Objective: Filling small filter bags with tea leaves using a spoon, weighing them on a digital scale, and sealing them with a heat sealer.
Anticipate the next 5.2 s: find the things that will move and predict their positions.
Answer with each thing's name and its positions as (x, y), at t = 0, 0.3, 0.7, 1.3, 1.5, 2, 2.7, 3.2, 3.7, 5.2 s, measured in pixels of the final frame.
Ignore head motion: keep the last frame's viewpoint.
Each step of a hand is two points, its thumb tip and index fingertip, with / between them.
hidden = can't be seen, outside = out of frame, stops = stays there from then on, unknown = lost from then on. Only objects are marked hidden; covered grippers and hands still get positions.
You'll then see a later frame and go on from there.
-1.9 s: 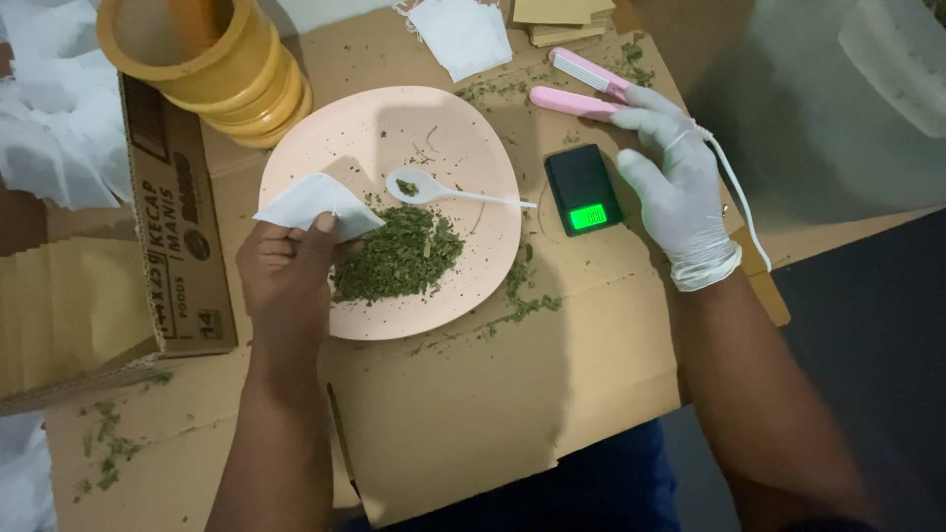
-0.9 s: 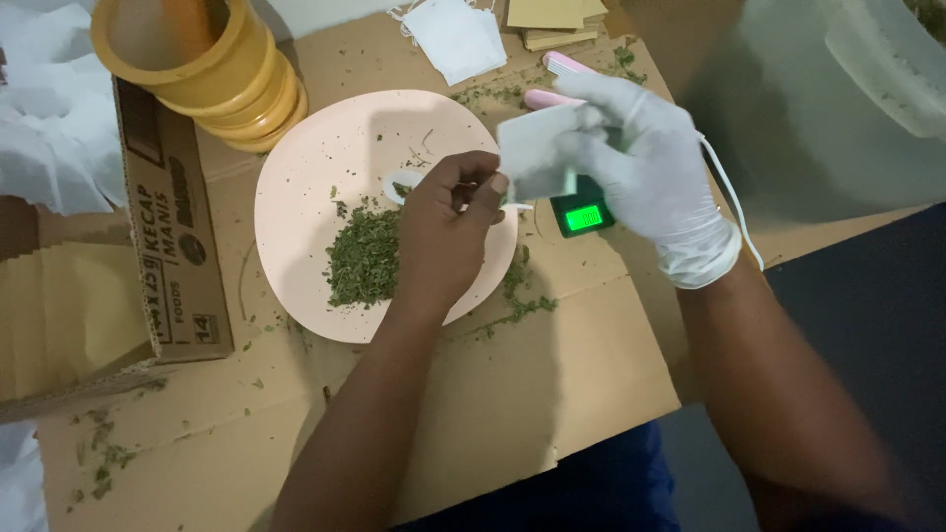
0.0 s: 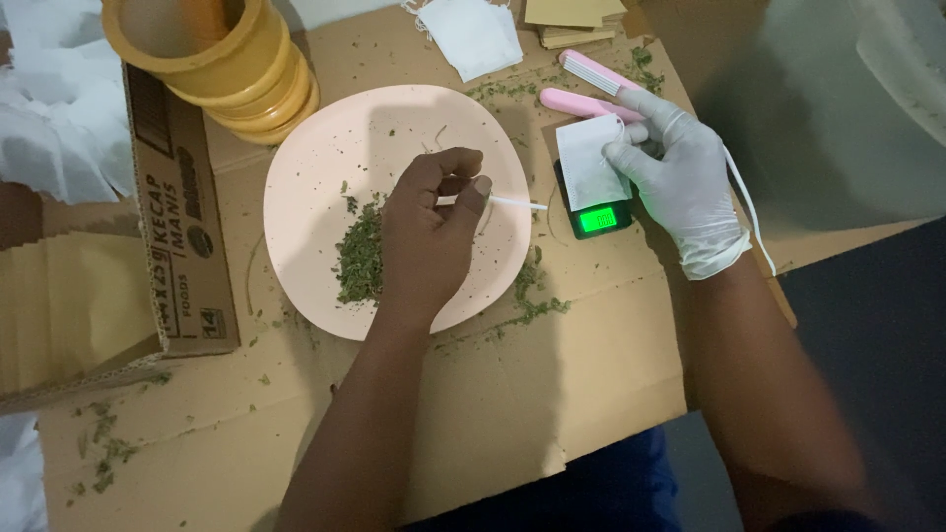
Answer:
left hand: (479, 184)/(476, 158) (477, 181)/(475, 157) (473, 181)/(473, 155) (465, 179)/(468, 157) (465, 178)/(464, 154) (465, 179)/(463, 153) (464, 178)/(463, 155) (465, 179)/(465, 155) (460, 175)/(458, 152) (407, 155)/(402, 130)
right hand: (615, 145)/(609, 83) (616, 133)/(618, 91) (661, 117)/(664, 87) (681, 118)/(685, 82) (680, 118)/(685, 83) (678, 116)/(683, 85) (678, 118)/(682, 86) (677, 119)/(681, 86) (671, 119)/(676, 87) (637, 121)/(645, 74)

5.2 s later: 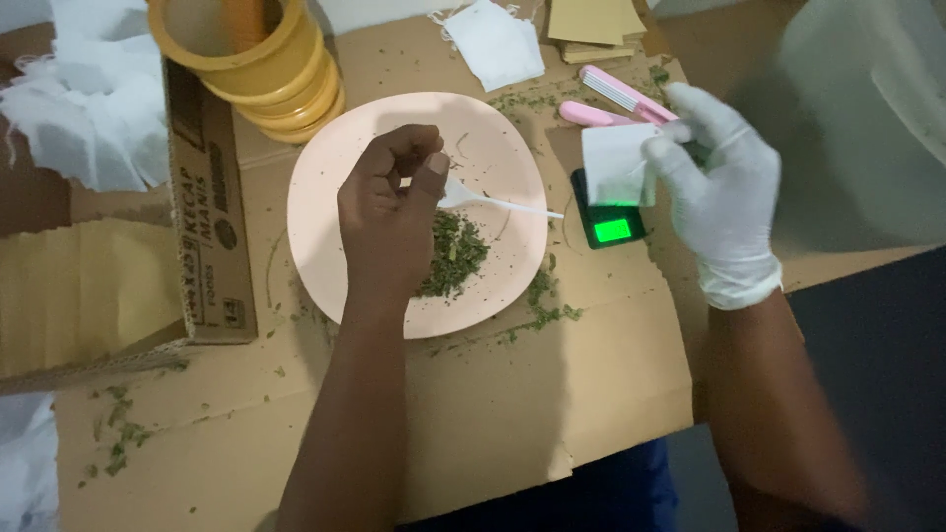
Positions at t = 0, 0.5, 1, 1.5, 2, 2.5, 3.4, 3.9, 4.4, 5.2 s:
white filter bag with tea leaves: (619, 164) (411, 172) (311, 167) (297, 167) (303, 166) (297, 168) (321, 178) (333, 190) (338, 199) (360, 200)
white plastic spoon: (482, 201) (466, 197) (458, 194) (433, 220) (445, 218) (457, 210) (459, 206) (469, 208) (466, 215) (474, 215)
left hand: (437, 159)/(434, 135) (393, 208)/(382, 171) (304, 180)/(303, 185) (284, 187)/(287, 173) (289, 188)/(286, 184) (284, 190)/(284, 180) (298, 189)/(301, 186) (301, 187)/(304, 179) (304, 187)/(304, 177) (320, 188)/(329, 187)
right hand: (658, 137)/(668, 93) (440, 142)/(441, 75) (477, 204)/(488, 181) (459, 215)/(464, 211) (480, 213)/(477, 215) (496, 207)/(487, 206) (489, 213)/(490, 202) (491, 219)/(494, 206) (495, 229)/(489, 213) (496, 230)/(494, 212)

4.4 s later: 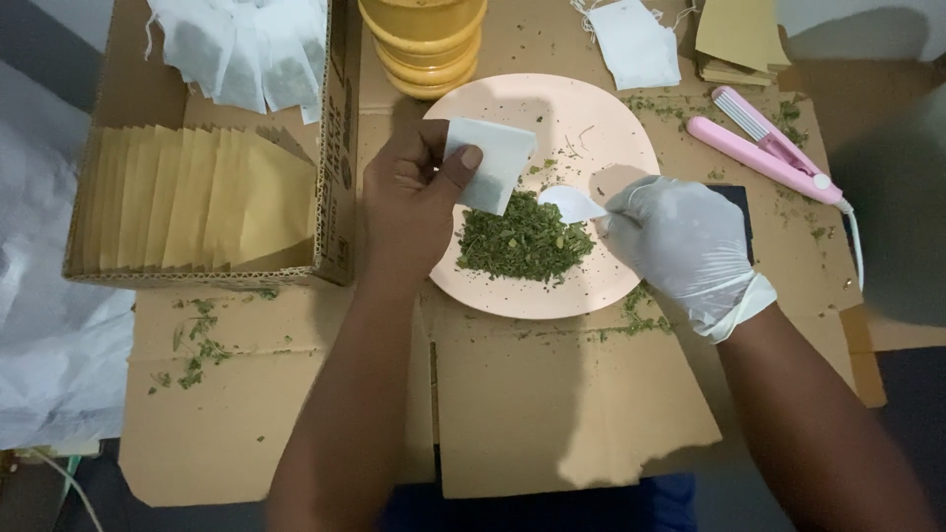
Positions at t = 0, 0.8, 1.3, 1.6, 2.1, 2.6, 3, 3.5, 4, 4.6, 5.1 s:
white filter bag with tea leaves: (489, 164) (500, 170) (509, 178) (513, 186) (528, 198) (531, 196) (533, 196) (534, 194) (502, 145) (546, 170) (541, 181)
white plastic spoon: (588, 208) (598, 209) (602, 209) (614, 202) (614, 163) (609, 159) (608, 160) (607, 160) (593, 196) (596, 207) (598, 216)
left hand: (470, 144)/(469, 134) (474, 149)/(476, 150) (486, 154)/(495, 164) (489, 174)/(495, 177) (506, 187)/(513, 188) (509, 187)/(516, 186) (511, 186)/(517, 185) (511, 186)/(515, 183) (467, 140)/(493, 127) (534, 175)/(530, 154) (519, 176)/(520, 170)
right hand: (612, 228)/(606, 212) (614, 229)/(612, 211) (621, 230)/(618, 212) (623, 216)/(624, 207) (634, 178)/(641, 170) (631, 174)/(636, 158) (633, 178)/(633, 162) (629, 178)/(633, 166) (612, 216)/(612, 202) (572, 163)/(583, 148) (670, 165)/(659, 139)

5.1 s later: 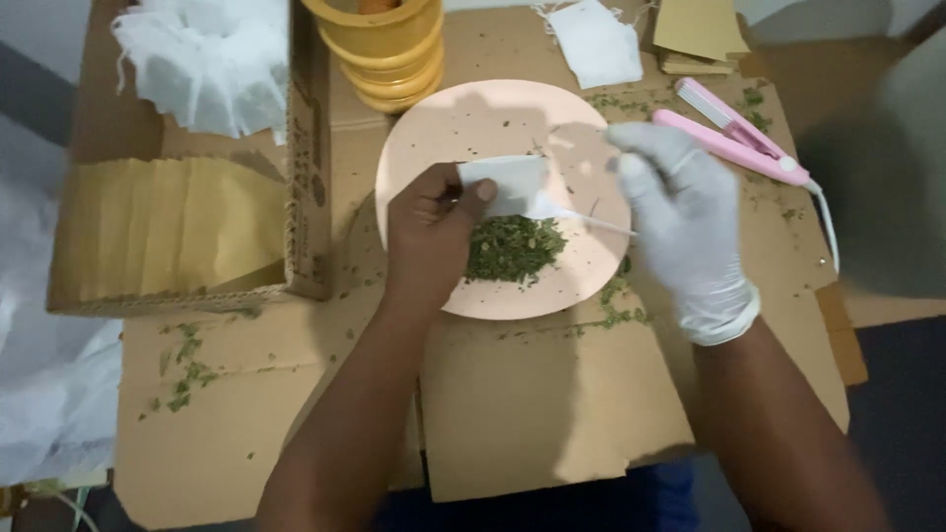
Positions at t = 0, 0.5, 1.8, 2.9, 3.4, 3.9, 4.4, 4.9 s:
left hand: (481, 181)/(483, 175) (482, 181)/(482, 181) (472, 181)/(473, 177) (480, 183)/(473, 182) (481, 183)/(468, 199) (494, 193)/(493, 180) (505, 191)/(500, 188) (504, 210)/(483, 177)
right hand: (621, 160)/(608, 136) (757, 191)/(718, 144) (752, 187)/(722, 151) (863, 170)/(834, 129) (844, 175)/(832, 130) (565, 195)/(573, 149) (529, 185)/(536, 164) (544, 172)/(547, 157)

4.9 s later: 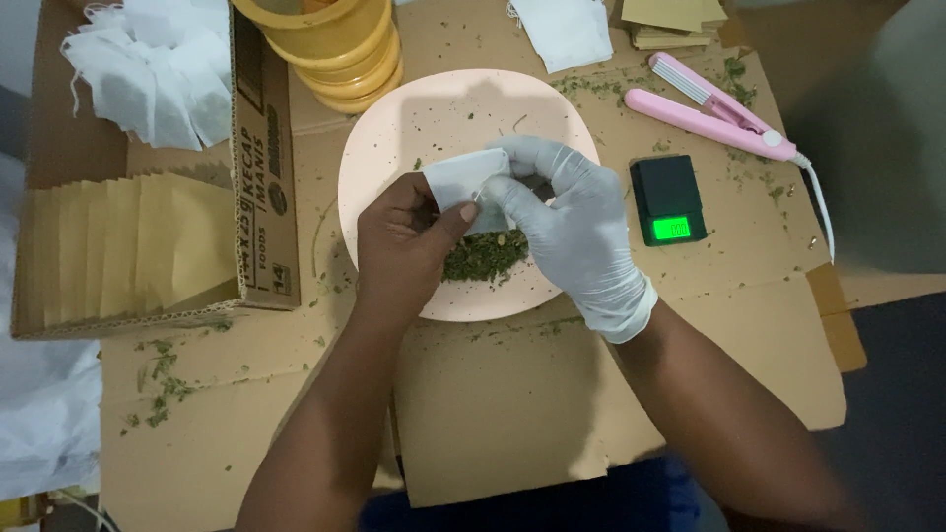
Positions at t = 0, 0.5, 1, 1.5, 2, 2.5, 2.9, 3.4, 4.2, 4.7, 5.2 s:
white filter bag with tea leaves: (469, 188) (464, 182) (464, 184) (466, 187) (484, 196) (628, 162) (690, 163) (678, 169) stops
left hand: (465, 208)/(444, 175) (467, 203)/(452, 179) (469, 200)/(459, 188) (468, 203)/(458, 191) (477, 207)/(467, 193) (472, 203)/(470, 189) (471, 204)/(469, 189) (470, 205)/(471, 189) (448, 193)/(451, 180) stops
right hand: (497, 168)/(499, 152) (720, 207)/(716, 170) (722, 231)/(721, 189) (681, 213)/(688, 164) (515, 198)/(531, 133) (656, 166)/(679, 65) (721, 159)/(735, 102) (714, 157)/(716, 99) (767, 145)/(763, 110) stops

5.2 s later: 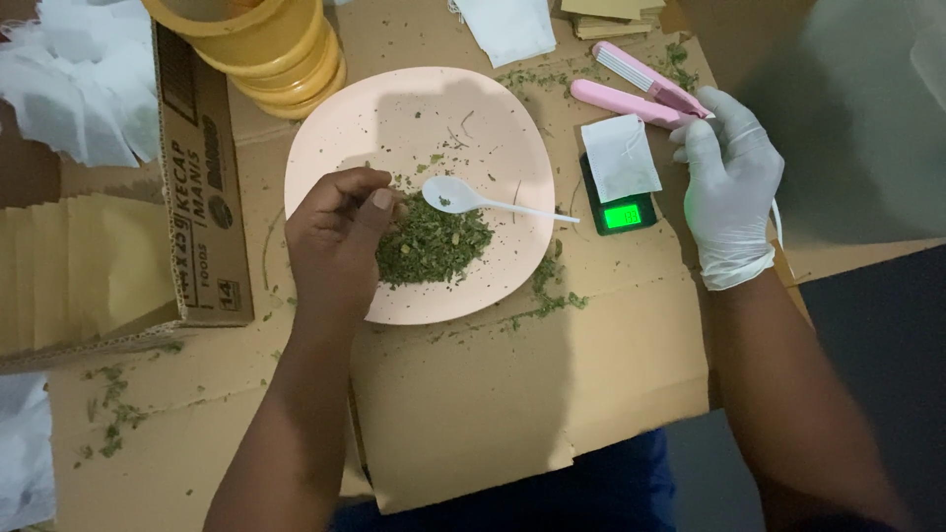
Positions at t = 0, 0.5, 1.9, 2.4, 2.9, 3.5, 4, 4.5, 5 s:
white filter bag with tea leaves: (621, 157) (621, 157) (619, 158) (623, 154) (489, 193) (402, 183) (391, 182) stops
left hand: (385, 194)/(386, 182) (386, 196)/(388, 182) (382, 196)/(391, 181) (385, 197)/(390, 184) (470, 237)/(463, 192) (410, 204)/(394, 176) (394, 198)/(393, 177) stops
right hand: (703, 126)/(700, 92) (701, 123)/(698, 92) (649, 137)/(657, 97) (667, 125)/(674, 84) (531, 178)/(545, 114) (667, 160)/(631, 115) (671, 176)/(629, 126) (646, 177)/(621, 140) (652, 171)/(622, 139)

